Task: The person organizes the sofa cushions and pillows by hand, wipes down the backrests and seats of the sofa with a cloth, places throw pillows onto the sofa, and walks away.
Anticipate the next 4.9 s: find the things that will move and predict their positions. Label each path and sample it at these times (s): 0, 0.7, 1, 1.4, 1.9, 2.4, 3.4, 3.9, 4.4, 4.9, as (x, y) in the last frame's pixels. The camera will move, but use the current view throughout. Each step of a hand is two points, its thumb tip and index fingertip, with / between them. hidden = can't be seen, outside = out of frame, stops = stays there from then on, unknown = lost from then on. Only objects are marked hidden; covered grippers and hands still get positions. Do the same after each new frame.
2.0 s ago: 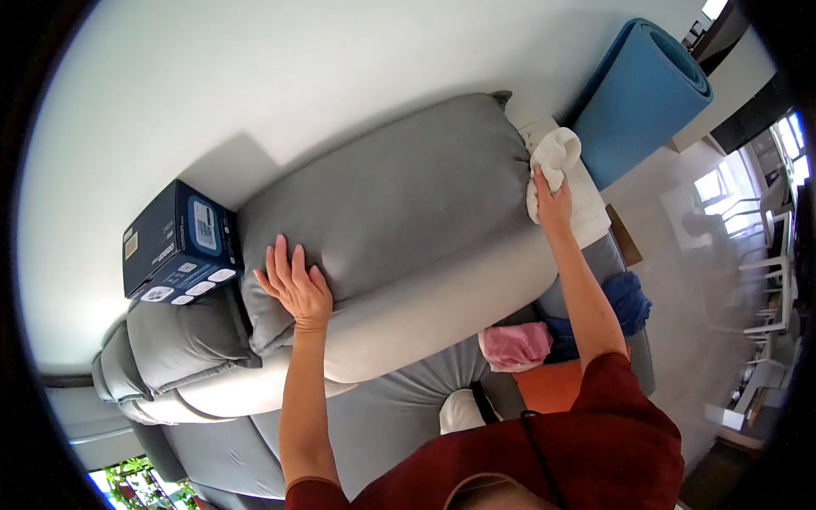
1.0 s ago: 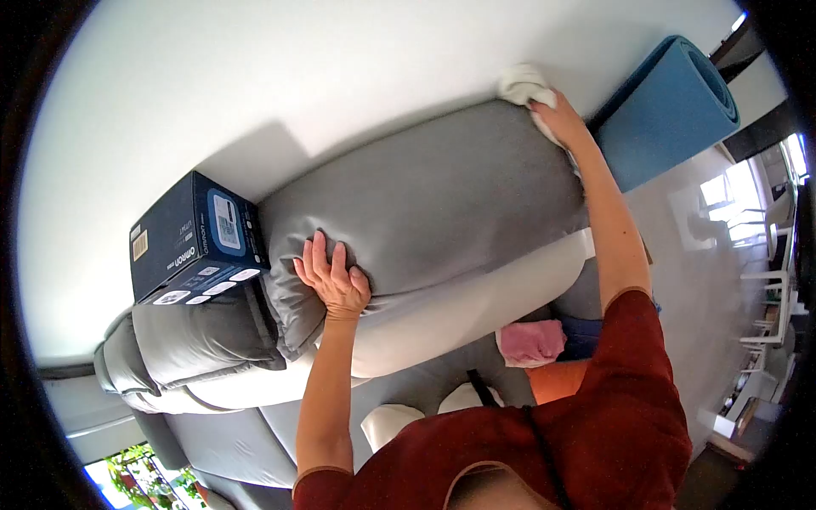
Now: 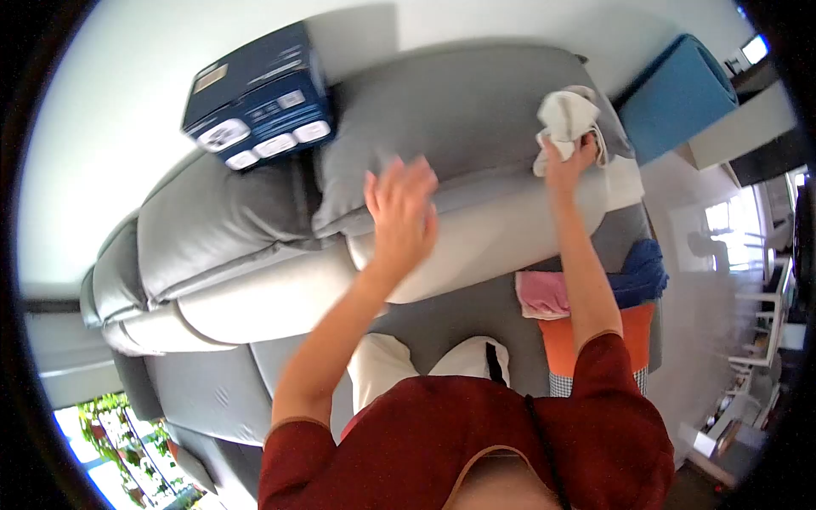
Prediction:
white cleaning cloth: (569, 119) (578, 63) (401, 85) (581, 56) (501, 37) (394, 69) (339, 180) (421, 138) (541, 66) (583, 68)
dark blue Omron box: (259, 99) (259, 99) (259, 99) (259, 99) (267, 99) (261, 103) (293, 84) (397, 36) (415, 31) (403, 37)
left hand: (425, 205)/(430, 175) (260, 256)/(264, 242) (269, 170)/(271, 166) (198, 166)/(199, 178) (247, 143)/(276, 120) (233, 152)/(263, 122) (232, 142)/(272, 100) (329, 78)/(371, 53) (340, 78)/(376, 56) (332, 80)/(364, 61)
right hand: (542, 137)/(570, 119) (553, 67)/(574, 62) (416, 84)/(424, 57) (573, 64)/(593, 61) (472, 41)/(492, 37) (344, 91)/(354, 74) (321, 232)/(320, 213) (439, 145)/(434, 113) (498, 76)/(513, 56) (577, 71)/(593, 70)

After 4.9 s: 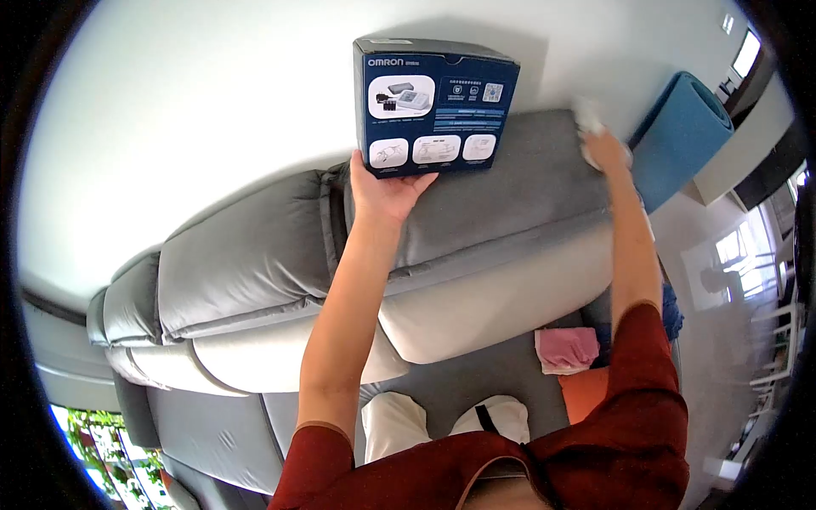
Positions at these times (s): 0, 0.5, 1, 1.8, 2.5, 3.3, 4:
white cleaning cloth: (590, 126) (540, 170) (435, 175) (301, 249) (275, 190) (225, 200) (168, 237)
dark blue Omron box: (433, 107) (513, 85) (503, 92) stops
left hand: (369, 145)/(397, 129) (453, 115)/(458, 119) (381, 270)/(380, 253) (242, 307)/(263, 322) (271, 316)/(274, 312) (271, 323)/(275, 315) (198, 318)/(216, 333)
right hand: (586, 130)/(599, 126) (533, 203)/(543, 176) (451, 214)/(446, 181) (298, 272)/(303, 251) (281, 209)/(285, 190) (226, 211)/(239, 200) (171, 242)/(182, 234)

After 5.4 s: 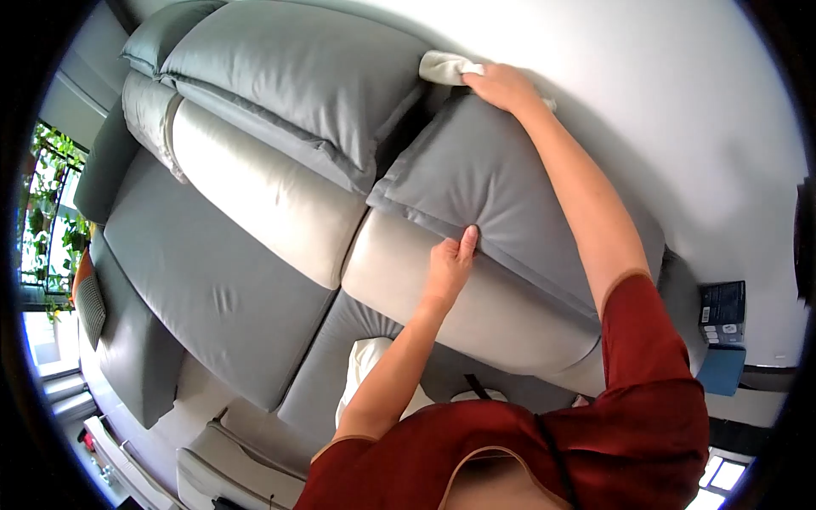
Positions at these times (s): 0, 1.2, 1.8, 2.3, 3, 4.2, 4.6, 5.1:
white cleaning cloth: (450, 70) (667, 227) (542, 118) (655, 208) (628, 320) (551, 165) (530, 139) (669, 252)
left hand: (475, 224)/(466, 256) (475, 222)/(470, 252) (477, 224)/(464, 254) (474, 222)/(463, 253) (478, 220)/(469, 251) (278, 202)/(287, 205) (334, 55)/(321, 38) (327, 60)/(320, 39)
right hand: (471, 74)/(476, 76) (677, 252)/(677, 248) (496, 166)/(499, 142) (660, 227)/(660, 219) (602, 317)/(605, 309) (550, 197)/(567, 171) (557, 158)/(555, 139) (667, 264)/(669, 255)

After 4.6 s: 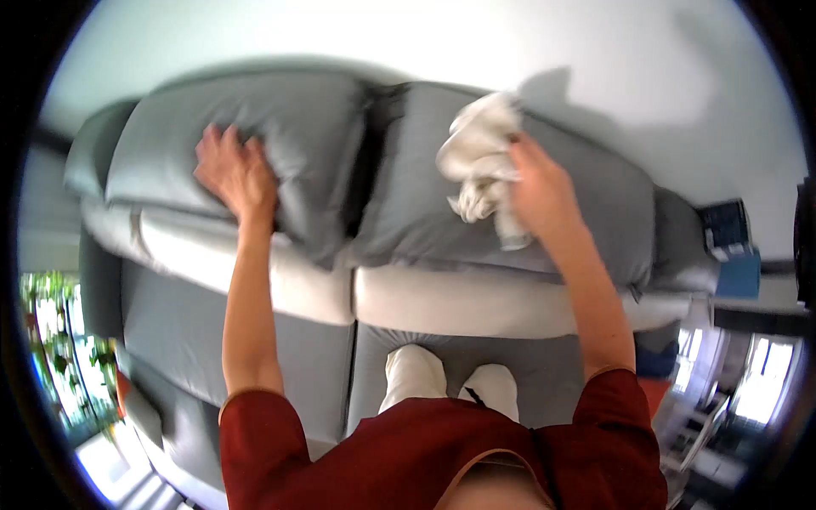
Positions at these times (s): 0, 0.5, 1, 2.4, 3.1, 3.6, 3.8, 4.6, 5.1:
white cleaning cloth: (482, 156) (658, 189) (654, 251) (410, 191) (318, 151) (367, 118) (359, 143) (289, 66) (193, 76)
left hand: (251, 139)/(231, 126) (248, 143)/(231, 125) (250, 141)/(230, 125) (234, 248)/(247, 239) (279, 232)/(289, 260) (273, 241)/(278, 267) (275, 244)/(280, 271) (284, 244)/(279, 269) (142, 192)/(158, 211)
right hand: (517, 168)/(509, 147) (659, 203)/(660, 192) (644, 274)/(645, 256) (377, 244)/(377, 230) (294, 182)/(307, 156) (342, 135)/(358, 128) (337, 161)/(365, 149) (286, 75)/(300, 70) (185, 87)/(204, 80)

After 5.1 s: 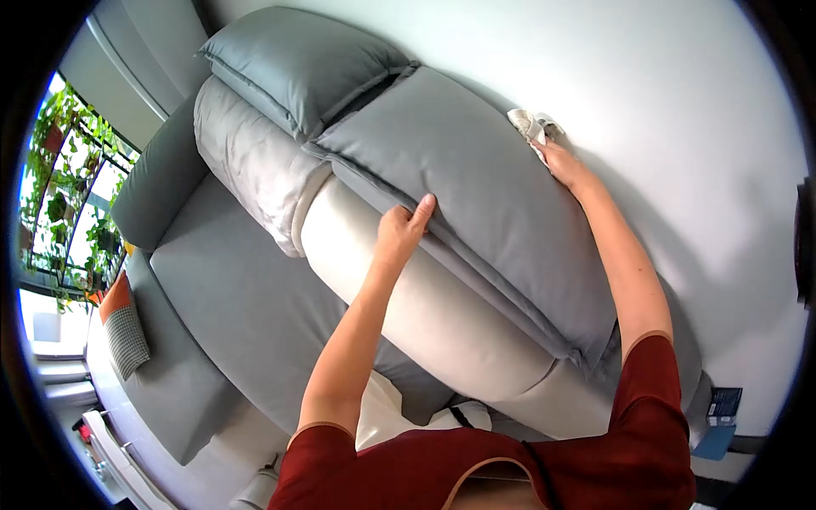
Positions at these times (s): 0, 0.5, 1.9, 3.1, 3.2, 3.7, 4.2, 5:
white cleaning cloth: (535, 129) (425, 63) (627, 226) (645, 342) (645, 353) (597, 335) (543, 258) (612, 284)
right hand: (533, 137)/(531, 138) (412, 68)/(426, 75) (619, 248)/(625, 237) (670, 361)/(672, 334) (670, 374)/(673, 348) (594, 339)/(613, 314) (496, 208)/(508, 182) (604, 251)/(621, 237)

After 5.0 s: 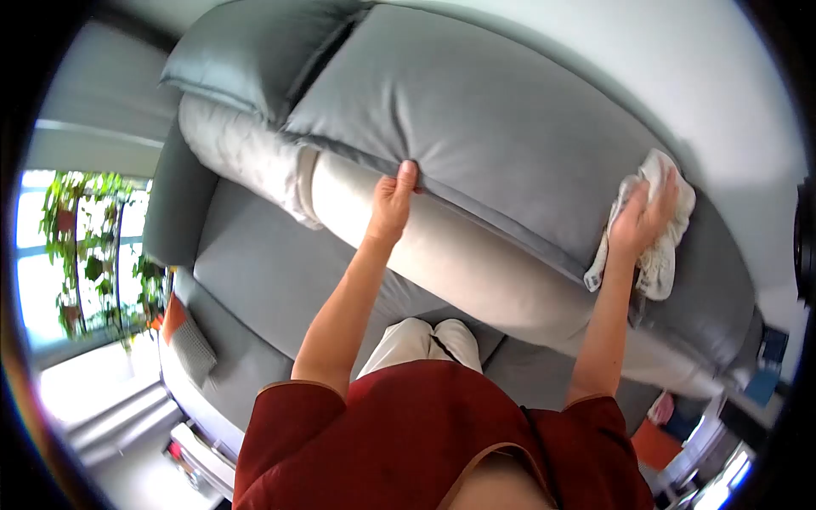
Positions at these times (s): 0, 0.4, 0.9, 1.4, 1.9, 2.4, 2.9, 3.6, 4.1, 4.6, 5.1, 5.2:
white cleaning cloth: (654, 223) (651, 220) (428, 117) (477, 52) (430, 32) (326, 28) (239, 63) (296, 9) outside (224, 12) (209, 27) (202, 34)
left hand: (408, 159)/(421, 182) (406, 159)/(418, 179) (399, 203)/(408, 190) (209, 137)/(207, 134) (215, 108)/(208, 117) (210, 107)/(204, 114) (214, 106)/(205, 113) stops
right hand: (641, 182)/(660, 162) (649, 179)/(663, 158) (367, 105)/(367, 75) (447, 13)/(457, 1) outside (307, 7)/(342, 3) (239, 76)/(242, 41) outside/(299, 8) (244, 1)/(260, 7) (207, 11)/(219, 14) (190, 25)/(203, 22) (184, 33)/(197, 29)

